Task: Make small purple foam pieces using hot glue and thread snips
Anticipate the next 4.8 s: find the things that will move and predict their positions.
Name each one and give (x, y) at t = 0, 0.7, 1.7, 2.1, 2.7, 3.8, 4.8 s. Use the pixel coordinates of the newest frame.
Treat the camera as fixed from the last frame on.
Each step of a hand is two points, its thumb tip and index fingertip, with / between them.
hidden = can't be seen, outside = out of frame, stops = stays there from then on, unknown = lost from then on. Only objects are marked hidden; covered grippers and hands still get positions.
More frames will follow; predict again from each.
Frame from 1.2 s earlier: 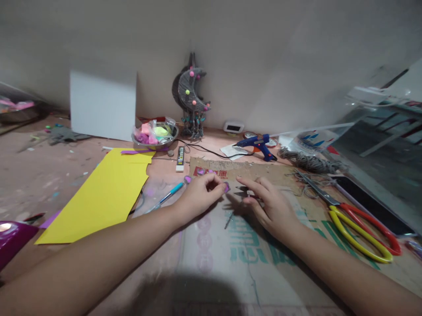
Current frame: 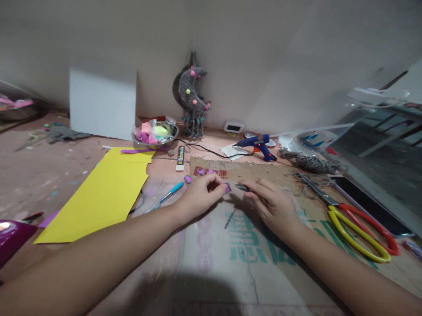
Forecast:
pink thread snips: (247, 189) (243, 190) (243, 190) (241, 191) (244, 190) (243, 190) (253, 177)
right hand: (246, 193)/(239, 185) (243, 196)/(237, 187) (243, 196)/(236, 186) (242, 197)/(235, 187) (245, 195)/(239, 185) (244, 196)/(237, 186) (252, 181)/(245, 164)

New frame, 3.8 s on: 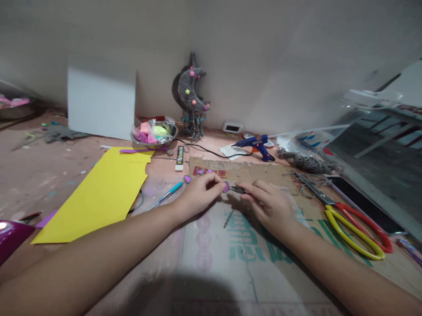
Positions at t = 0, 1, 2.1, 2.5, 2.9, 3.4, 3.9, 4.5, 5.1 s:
pink thread snips: (242, 190) (252, 176) (231, 177) stops
small purple foam piece: (226, 187) (228, 188) (224, 183) (221, 180) (225, 181) (233, 193) (233, 198) (236, 194) (234, 192)
left hand: (227, 185)/(222, 191) (229, 187)/(226, 192) (223, 182)/(223, 184) (220, 176)/(219, 180) (224, 181)/(223, 181) (224, 195)/(233, 194) (228, 195)/(237, 191) (230, 193)/(232, 198) (230, 190)/(229, 196)
right hand: (243, 196)/(236, 185) (250, 181)/(244, 164) (269, 187)/(267, 200) (240, 241)/(215, 213) (239, 238)/(227, 240) (245, 190)/(235, 188) (237, 195)/(238, 201) (244, 188)/(240, 199) (236, 197)/(235, 199)

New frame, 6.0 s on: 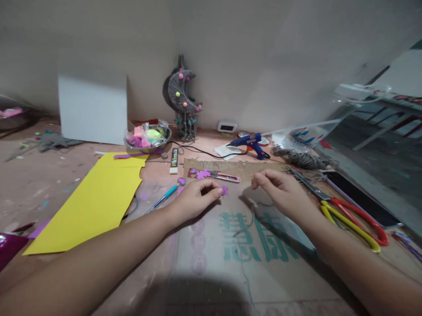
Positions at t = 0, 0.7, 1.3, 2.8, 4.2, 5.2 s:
pink thread snips: (226, 177) (220, 170) (240, 189) (235, 191) (234, 193) (242, 199)
small purple foam piece: (224, 190) (224, 189) (222, 188) (223, 189) (222, 195) (228, 199)
left hand: (224, 190)/(222, 198) (222, 189)/(221, 196) (222, 188)/(220, 196) (222, 188)/(220, 196) (221, 196)/(220, 198) (225, 201)/(224, 203)
right hand: (254, 176)/(256, 189) (225, 170)/(223, 172) (242, 194)/(235, 189) (236, 194)/(231, 192) (237, 196)/(231, 191) (235, 201)/(231, 198)

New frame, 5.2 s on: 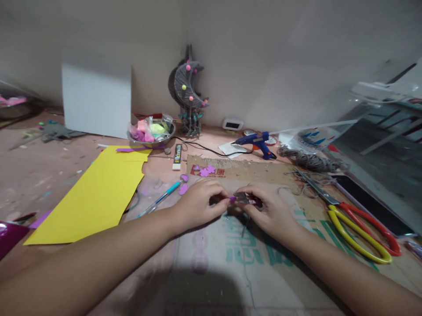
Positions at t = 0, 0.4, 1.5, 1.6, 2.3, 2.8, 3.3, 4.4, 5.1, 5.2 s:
pink thread snips: (247, 199) (253, 198) (252, 198) (251, 198) (244, 190) (243, 191) (244, 191) (245, 189) (238, 194) (238, 194)
small purple foam piece: (233, 199) (232, 198) (234, 197) (233, 198) (228, 189) stops
left hand: (230, 201)/(228, 202) (225, 202)/(230, 202) (231, 199)/(230, 202) (230, 198)/(228, 202) (225, 187)/(221, 196) (228, 188)/(223, 198) (227, 187)/(223, 196) (227, 186)/(222, 196) (224, 186)/(216, 195) (224, 186)/(217, 194)
right hand: (240, 202)/(236, 198) (240, 197)/(238, 200) (239, 198)/(237, 201) (239, 198)/(237, 199) (244, 195)/(239, 189) (244, 195)/(238, 190) (244, 195)/(239, 189) (246, 194)/(240, 189) (241, 199)/(236, 190) (240, 199)/(236, 190)

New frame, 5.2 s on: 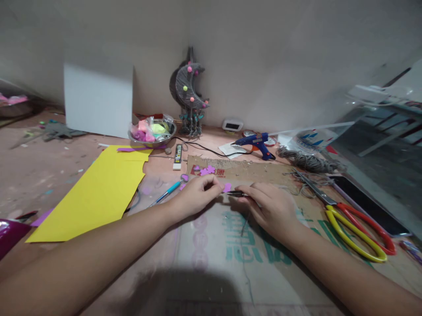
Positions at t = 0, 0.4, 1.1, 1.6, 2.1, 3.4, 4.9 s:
pink thread snips: (238, 193) (249, 179) (237, 212) (235, 208) (233, 205) stops
small purple foam piece: (227, 188) (223, 180) (228, 194) (230, 192) (228, 188) (230, 192) (234, 198)
left hand: (224, 186)/(217, 194) (221, 179)/(218, 189) (226, 191)/(222, 197) (229, 194)/(225, 195) (225, 187)/(222, 193) (228, 189)/(224, 194) (230, 197)/(229, 203)
right hand: (240, 198)/(236, 190) (250, 185)/(242, 173) (241, 205)/(234, 200) (230, 196)/(228, 198) (248, 222)/(235, 207) (244, 202)/(241, 205) (237, 201)/(235, 202)

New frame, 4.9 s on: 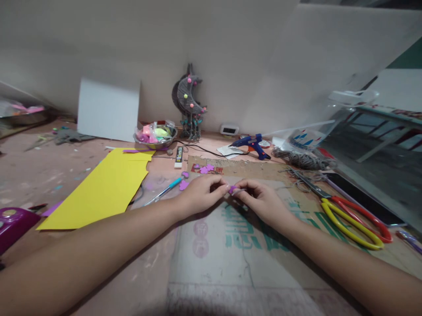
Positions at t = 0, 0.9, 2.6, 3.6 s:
small purple foam piece: (232, 189) (232, 186) (223, 178) (221, 175)
blue hot glue gun: (251, 142) (251, 142) hidden (264, 189)
left hand: (228, 187)/(228, 194) (228, 185)/(228, 191) (221, 175)/(220, 181) (218, 171)/(214, 179)

